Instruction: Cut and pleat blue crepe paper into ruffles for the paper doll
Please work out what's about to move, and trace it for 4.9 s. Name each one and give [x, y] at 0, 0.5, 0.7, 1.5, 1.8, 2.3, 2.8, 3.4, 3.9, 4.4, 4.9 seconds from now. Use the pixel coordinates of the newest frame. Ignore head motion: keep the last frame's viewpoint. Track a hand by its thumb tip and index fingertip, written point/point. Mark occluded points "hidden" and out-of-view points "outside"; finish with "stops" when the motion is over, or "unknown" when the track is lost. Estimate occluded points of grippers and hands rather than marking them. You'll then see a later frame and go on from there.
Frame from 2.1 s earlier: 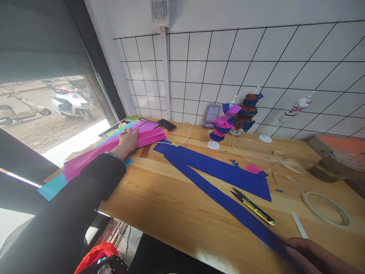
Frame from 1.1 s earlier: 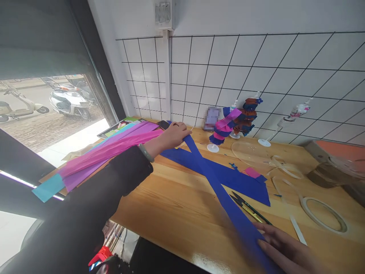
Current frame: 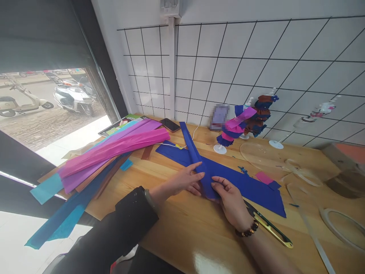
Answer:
narrow blue crepe paper strip: [197, 160] [191, 157] [191, 157] [192, 155] stops
left hand: [205, 174]/[202, 164] [200, 174]/[200, 172] [202, 176]/[202, 174] [206, 188]/[207, 172] [206, 189]/[208, 175] [206, 189]/[209, 175] [208, 188]/[207, 183] [207, 190]/[204, 191] stops
right hand: [211, 182]/[213, 179] [211, 193]/[204, 186] [206, 196]/[199, 193] [206, 195]/[202, 193] [206, 193]/[203, 193] [207, 190]/[205, 193] [208, 189]/[207, 192] [209, 189]/[207, 192] [209, 188]/[209, 188] [210, 188]/[210, 190] [209, 187]/[209, 192]

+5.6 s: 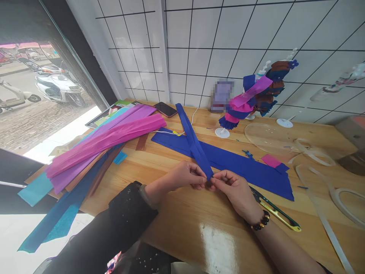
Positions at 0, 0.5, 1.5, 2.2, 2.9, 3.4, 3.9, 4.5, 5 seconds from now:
left hand: [208, 181]/[205, 181] [209, 183]/[208, 175] [210, 178]/[208, 178] [211, 180]/[208, 174] [208, 182]/[210, 174] [209, 182]/[210, 173] [208, 182]/[210, 172] [210, 181]/[209, 165] [210, 178]/[209, 168]

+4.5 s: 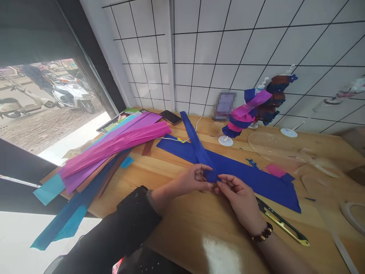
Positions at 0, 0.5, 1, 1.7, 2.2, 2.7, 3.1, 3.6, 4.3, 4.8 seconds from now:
left hand: [214, 188]/[213, 172] [214, 185]/[213, 175] [215, 185]/[211, 179] [217, 186]/[214, 177] [215, 182]/[212, 175] [214, 183]/[212, 175] [214, 182]/[211, 174] [213, 182]/[217, 175] stops

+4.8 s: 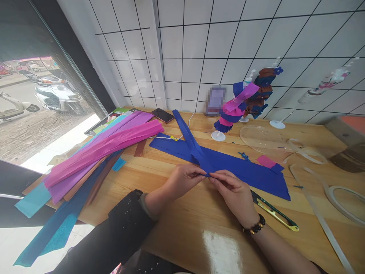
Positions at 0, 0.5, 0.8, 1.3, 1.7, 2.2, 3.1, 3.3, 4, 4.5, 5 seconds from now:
right hand: [212, 180]/[209, 176] [213, 179]/[209, 176] [214, 179]/[210, 177] [214, 179]/[210, 177] [214, 179]/[210, 178] [211, 181]/[209, 177] [212, 180]/[211, 177] [213, 179]/[211, 177] [212, 178]/[212, 177] [213, 176]/[216, 173] [210, 179]/[212, 173]

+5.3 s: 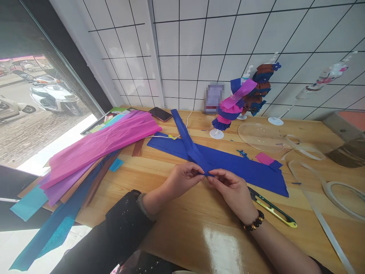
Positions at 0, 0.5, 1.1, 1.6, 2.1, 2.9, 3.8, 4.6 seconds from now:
left hand: [205, 178]/[203, 175] [204, 176]/[205, 174] [203, 176]/[205, 176] [203, 176]/[203, 176] [204, 177]/[205, 177] [205, 177]/[204, 178] [204, 176]/[203, 175] [205, 177]/[201, 167]

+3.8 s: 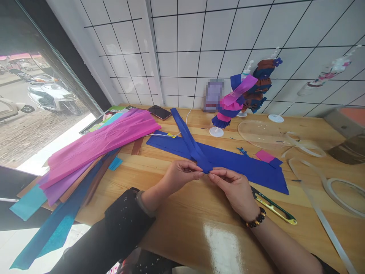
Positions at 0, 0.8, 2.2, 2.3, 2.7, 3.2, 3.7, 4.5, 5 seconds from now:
left hand: [204, 175]/[203, 173] [205, 175]/[201, 165] [202, 176]/[204, 166] [202, 176]/[204, 166] [202, 176]/[204, 173] [202, 174]/[205, 172] [202, 174]/[205, 172] [201, 174]/[204, 175] [201, 175]/[203, 175]

